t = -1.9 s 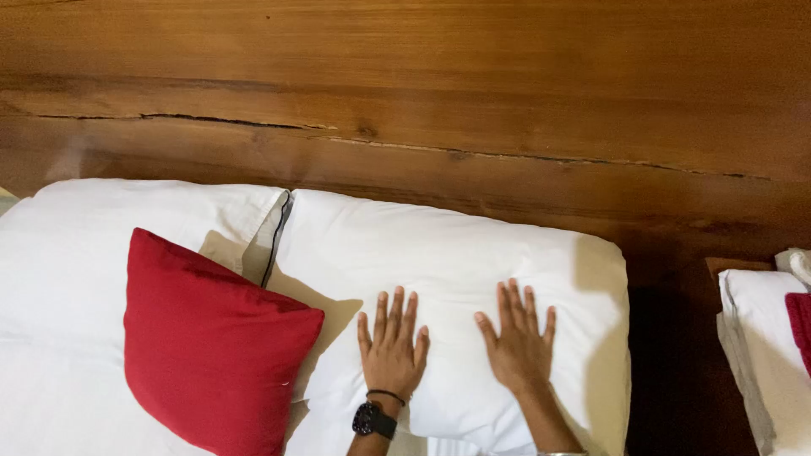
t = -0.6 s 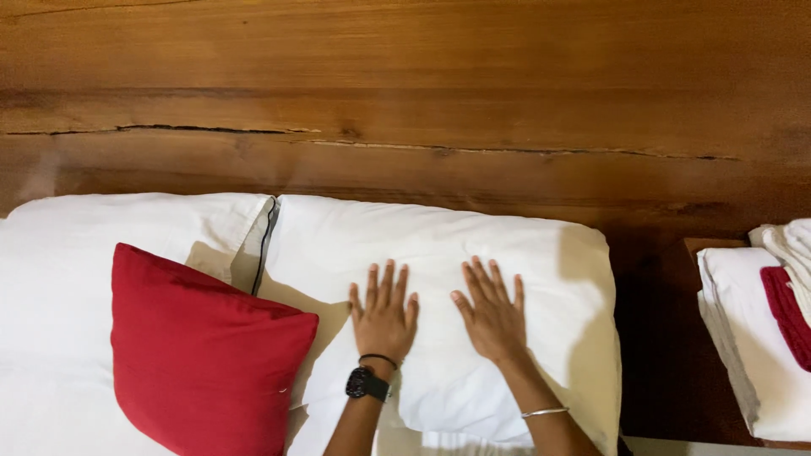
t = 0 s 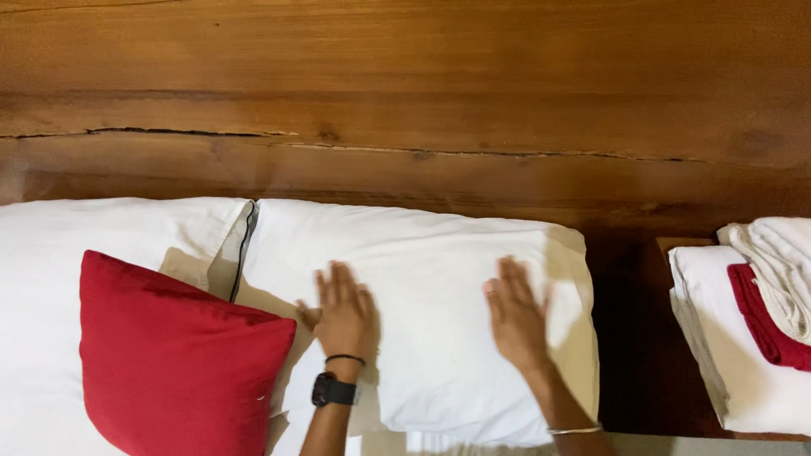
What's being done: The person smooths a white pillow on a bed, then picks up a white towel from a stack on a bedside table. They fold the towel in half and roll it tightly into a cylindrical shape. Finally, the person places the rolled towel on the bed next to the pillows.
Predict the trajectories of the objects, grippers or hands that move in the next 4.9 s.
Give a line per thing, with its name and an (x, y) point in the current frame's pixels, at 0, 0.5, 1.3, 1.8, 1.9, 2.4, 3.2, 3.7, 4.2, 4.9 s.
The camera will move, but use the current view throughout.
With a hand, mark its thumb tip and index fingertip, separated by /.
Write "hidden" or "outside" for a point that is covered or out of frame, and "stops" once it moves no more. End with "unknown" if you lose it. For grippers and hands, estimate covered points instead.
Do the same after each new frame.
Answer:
left hand: (363, 285)/(345, 259) (399, 275)/(390, 253) (411, 257)/(412, 239) (376, 243)/(363, 227) (367, 241)/(351, 227) (377, 265)/(362, 244) (324, 308)/(305, 276) (399, 362)/(384, 332) (329, 361)/(311, 337) (418, 297)/(408, 268)
right hand: (488, 285)/(500, 263) (429, 284)/(431, 260) (419, 262)/(411, 236) (476, 248)/(486, 239) (499, 248)/(510, 242) (488, 264)/(498, 237) (516, 303)/(537, 276) (425, 362)/(438, 327) (508, 355)/(532, 321) (434, 289)/(438, 263)

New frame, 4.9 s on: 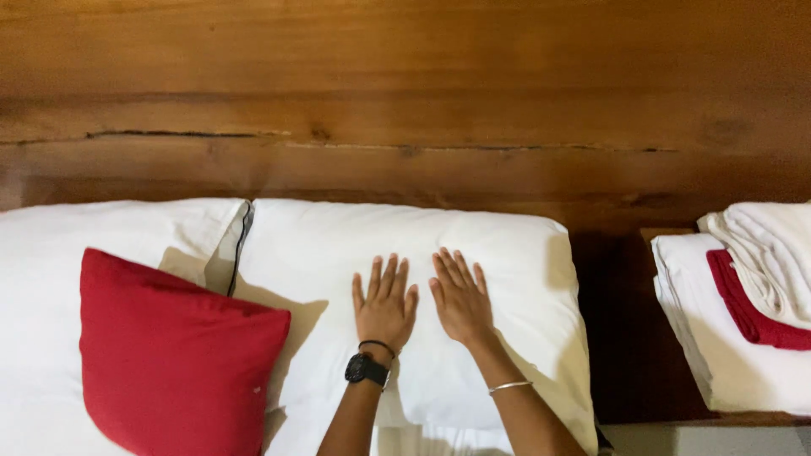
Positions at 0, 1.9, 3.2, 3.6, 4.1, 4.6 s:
left hand: (416, 288)/(406, 262) (380, 258)/(363, 240) (422, 314)/(411, 282) (380, 310)/(362, 281) (401, 293)/(384, 262) (582, 263)/(583, 235)
right hand: (431, 280)/(434, 257) (563, 262)/(553, 240) (431, 317)/(439, 285) (486, 336)/(501, 302) (569, 304)/(577, 280) (655, 276)/(660, 253)

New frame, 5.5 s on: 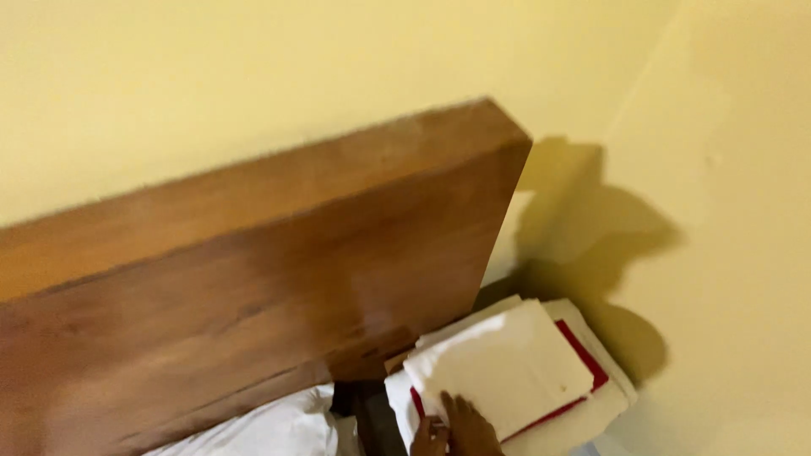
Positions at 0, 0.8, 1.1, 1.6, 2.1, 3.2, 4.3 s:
white towel with orange stain: (502, 367) (486, 398) (489, 402) (539, 431) outside outside hidden
left hand: (447, 426)/(444, 416) (456, 431)/(381, 391) (444, 425)/(376, 378) outside/(436, 442) outside unknown
right hand: (450, 432)/(447, 393) (635, 395)/(570, 368) (704, 410)/(622, 371) (668, 322)/(656, 259) outside/(733, 449) unknown

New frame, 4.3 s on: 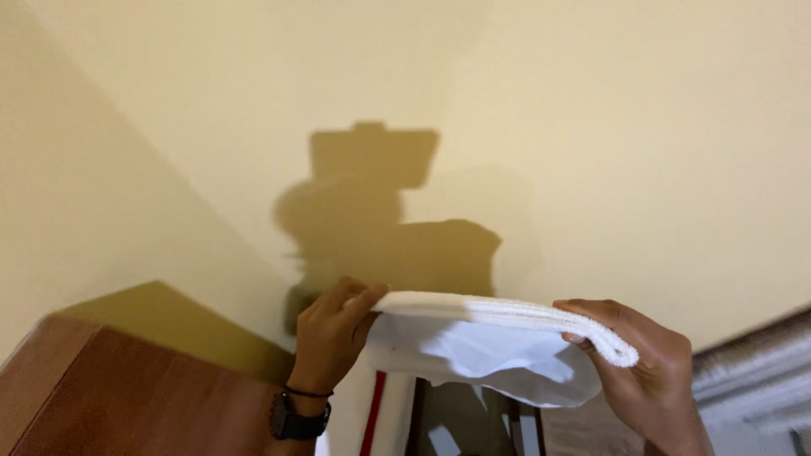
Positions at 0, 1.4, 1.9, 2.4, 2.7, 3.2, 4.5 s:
white towel with orange stain: (488, 345) (687, 368) (653, 354) (595, 350) (607, 330) (619, 297) (615, 305)
left hand: (378, 309)/(383, 286) (597, 275)/(603, 262) (555, 291)/(564, 277) (490, 344)/(469, 315) (509, 325)/(484, 303) (574, 307)/(563, 283) (567, 318)/(555, 286)
right hand: (569, 336)/(565, 303) outside (613, 422)/(593, 394) unknown

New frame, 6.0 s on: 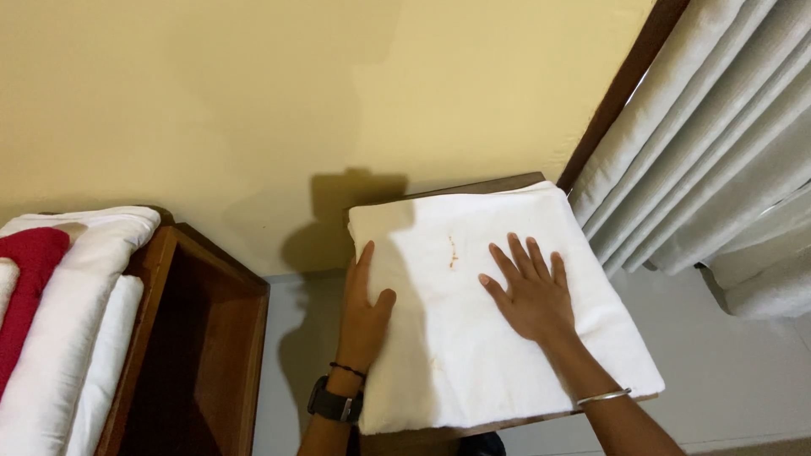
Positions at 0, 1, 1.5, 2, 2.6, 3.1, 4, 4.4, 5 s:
white towel with orange stain: (497, 307) (495, 302) (493, 298) (496, 295) (472, 316) (477, 311) (481, 316) stops
left hand: (389, 291)/(372, 237) (399, 311)/(361, 259) (404, 309)/(362, 262) (399, 302)/(360, 256) (386, 381)/(356, 338) (401, 302)/(380, 265) (380, 285)/(361, 260) stops
right hand: (483, 274)/(494, 248) (481, 267)/(491, 235) (476, 264)/(486, 233) (479, 264)/(492, 232) (480, 285)/(480, 246) (419, 356)/(430, 310) (467, 227)/(473, 203) (415, 265)/(418, 240) (447, 231)/(466, 205)

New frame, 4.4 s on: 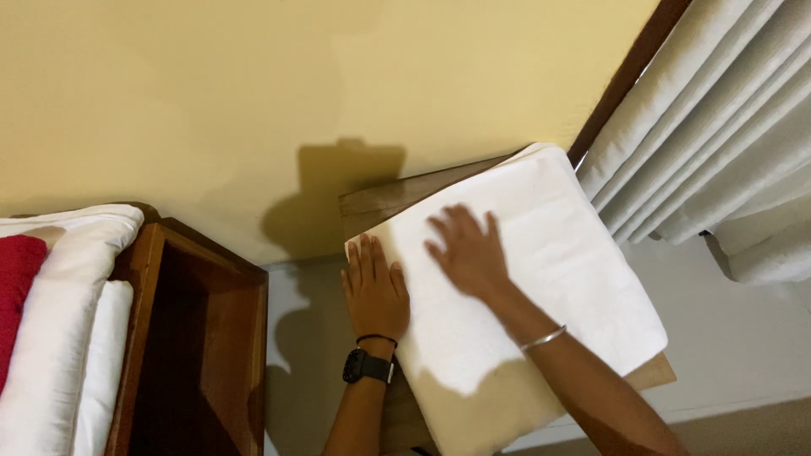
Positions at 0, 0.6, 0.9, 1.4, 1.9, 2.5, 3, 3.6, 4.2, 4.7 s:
white towel with orange stain: (507, 298) (505, 296) (501, 296) (501, 297) (502, 300) (497, 314) (515, 316) (445, 275) (444, 347) (409, 159)
left hand: (396, 265)/(377, 240) (391, 267)/(374, 241) (392, 268)/(372, 240) (392, 265)/(370, 238) (393, 266)/(371, 238) (415, 410)/(406, 311) (368, 321)/(380, 301) (137, 169)/(142, 143) (273, 426)/(302, 406) (185, 48)/outside
right hand: (431, 245)/(434, 219) (465, 210)/(484, 181) (413, 335)/(410, 289) (452, 385)/(437, 369) (401, 445)/(400, 372) (487, 437)/(444, 410) (511, 396)/(478, 372) (543, 170)/(519, 162) (635, 336)/(572, 307) (584, 11)/(568, 14)

